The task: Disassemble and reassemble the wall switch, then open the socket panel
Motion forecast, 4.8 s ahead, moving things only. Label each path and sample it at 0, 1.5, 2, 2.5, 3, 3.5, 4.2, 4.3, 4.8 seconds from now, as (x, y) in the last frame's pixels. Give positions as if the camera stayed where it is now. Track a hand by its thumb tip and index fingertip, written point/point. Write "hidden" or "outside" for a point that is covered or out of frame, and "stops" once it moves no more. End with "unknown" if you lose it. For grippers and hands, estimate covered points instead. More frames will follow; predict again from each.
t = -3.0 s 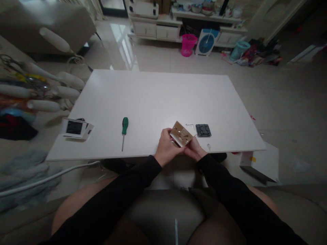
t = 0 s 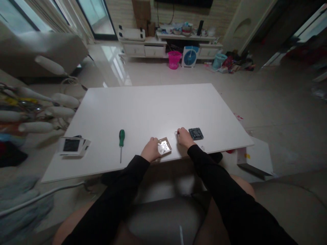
white plastic switch back box: (163, 146) (162, 145) (164, 145) (164, 146) (163, 144) (163, 145) (169, 141) stops
black square switch module: (196, 133) (194, 133) (194, 135) (195, 135) (189, 136) (183, 132) (186, 121) (188, 119) (188, 124)
left hand: (161, 154)/(159, 145) (158, 154)/(158, 150) (158, 152)/(158, 149) (156, 153)/(159, 146) (157, 151)/(158, 150) (158, 151)/(158, 150) (166, 148)/(165, 149) (167, 146)/(166, 148) (168, 147)/(167, 149)
right hand: (181, 135)/(177, 135) (195, 141)/(190, 134) (196, 140)/(193, 137) (195, 140)/(195, 132) (198, 133)/(195, 131) (182, 139)/(186, 131) (189, 121)/(186, 122) (194, 119)/(185, 120) (196, 123)/(185, 120)

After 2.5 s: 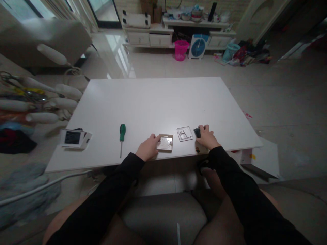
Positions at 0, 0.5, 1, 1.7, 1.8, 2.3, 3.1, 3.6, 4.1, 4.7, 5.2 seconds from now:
white plastic switch back box: (165, 143) (165, 141) (164, 141) (170, 137) (172, 136) (173, 138) hidden hidden hidden hidden hidden
black square switch module: (198, 133) (192, 134) (186, 130) (190, 118) (192, 117) (192, 123) (174, 139) stops
left hand: (156, 150)/(160, 142) (158, 147)/(159, 147) (158, 147)/(159, 147) (167, 145)/(166, 146) (169, 143)/(168, 145) (169, 144)/(168, 146) (167, 131)/(170, 133) (173, 141)/(166, 135) (174, 134)/(173, 133) (172, 132)/(172, 133) (171, 135)/(172, 134)
right hand: (198, 138)/(198, 129) (202, 131)/(199, 129) (184, 136)/(189, 128) (193, 118)/(189, 119) (199, 116)/(189, 117) (201, 121)/(188, 117) (178, 127)/(172, 131) (177, 130)/(177, 130) (176, 127)/(177, 131) (179, 124)/(177, 132) (181, 123)/(177, 131)

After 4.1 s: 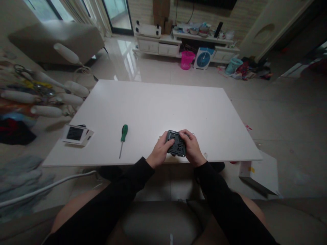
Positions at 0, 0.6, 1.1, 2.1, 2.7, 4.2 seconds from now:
right hand: (179, 133)/(179, 137) (182, 129)/(179, 137) (184, 129)/(179, 136) (186, 130)/(179, 136) (186, 129)/(179, 136) (178, 135)/(178, 134)

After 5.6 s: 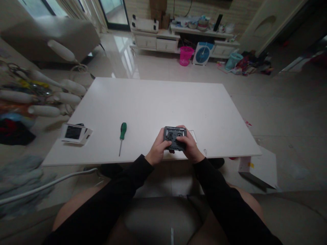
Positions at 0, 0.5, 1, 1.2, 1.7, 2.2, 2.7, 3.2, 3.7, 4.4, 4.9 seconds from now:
white plastic switch back box: hidden hidden hidden hidden (167, 140) (169, 144) (168, 153) stops
black square switch module: (175, 138) (174, 138) (169, 133) (170, 135) (190, 124) (181, 135) (168, 146) stops
green-handled screwdriver: (123, 135) (123, 135) (123, 135) (123, 135) (123, 135) (123, 135) (123, 135) (123, 135) (123, 135) (123, 135) (134, 131)
small dark screw: hidden hidden hidden hidden hidden hidden (184, 136) (183, 137) (183, 138) (183, 130) (181, 128)
left hand: (173, 142)/(172, 133) (171, 142)/(171, 132) (169, 135)/(167, 128) (171, 136)/(169, 129) (163, 151)/(164, 136) (162, 153)/(165, 133) (163, 155)/(167, 140) (163, 154)/(166, 143) (163, 154)/(166, 142) (156, 141)/(152, 130) unknown
right hand: (176, 138)/(177, 131) (175, 144)/(174, 130) (169, 144)/(172, 123) (170, 145)/(171, 125) (186, 131)/(194, 120) (179, 142)/(181, 131) (171, 152)/(170, 143) (177, 140)/(177, 137) (182, 141)/(183, 139) (180, 137)/(180, 135) (181, 133)/(178, 132)

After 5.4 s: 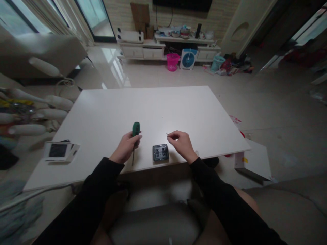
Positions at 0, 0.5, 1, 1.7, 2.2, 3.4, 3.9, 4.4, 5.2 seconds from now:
green-handled screwdriver: (135, 135) (143, 138) (156, 139) (183, 124) (183, 124) (176, 127) (172, 130) (172, 133) (170, 134)
small dark screw: (168, 135) (159, 137) (158, 138) (158, 139) (158, 139) (162, 145) (165, 148) stops
left hand: (141, 136)/(140, 134) (161, 136)/(160, 137) (165, 145)/(165, 146) (162, 143)/(159, 144) (161, 140)/(159, 142) (165, 148)/(163, 148) (160, 160)/(162, 148) (158, 162)/(162, 147) (157, 160)/(162, 147)
right hand: (168, 138)/(166, 138) (159, 134)/(158, 140) (155, 139)/(156, 136) (195, 116)/(193, 119) (193, 115)/(193, 119) (172, 129)/(182, 117) (171, 133)/(177, 121) (171, 136)/(175, 124) (169, 137)/(172, 125)

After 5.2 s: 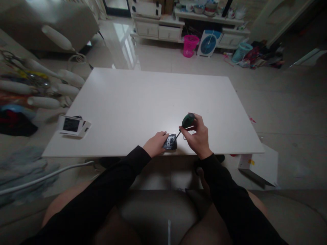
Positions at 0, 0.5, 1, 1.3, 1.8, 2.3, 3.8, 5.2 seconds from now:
green-handled screwdriver: (186, 123) (184, 124) (180, 125) (180, 125) (179, 126) stops
left hand: (164, 149)/(170, 137) (164, 149)/(171, 137) (164, 148)/(171, 137) (164, 148)/(171, 136) (165, 148)/(171, 136) (164, 147)/(170, 137) (179, 134)/(178, 127) (181, 133)/(179, 117)
right hand: (181, 128)/(187, 115) (178, 130)/(182, 116) (176, 132)/(177, 118) (176, 131)/(177, 117) (176, 132)/(176, 118) (175, 133)/(176, 122) (177, 148)/(177, 135) (175, 148)/(176, 137)

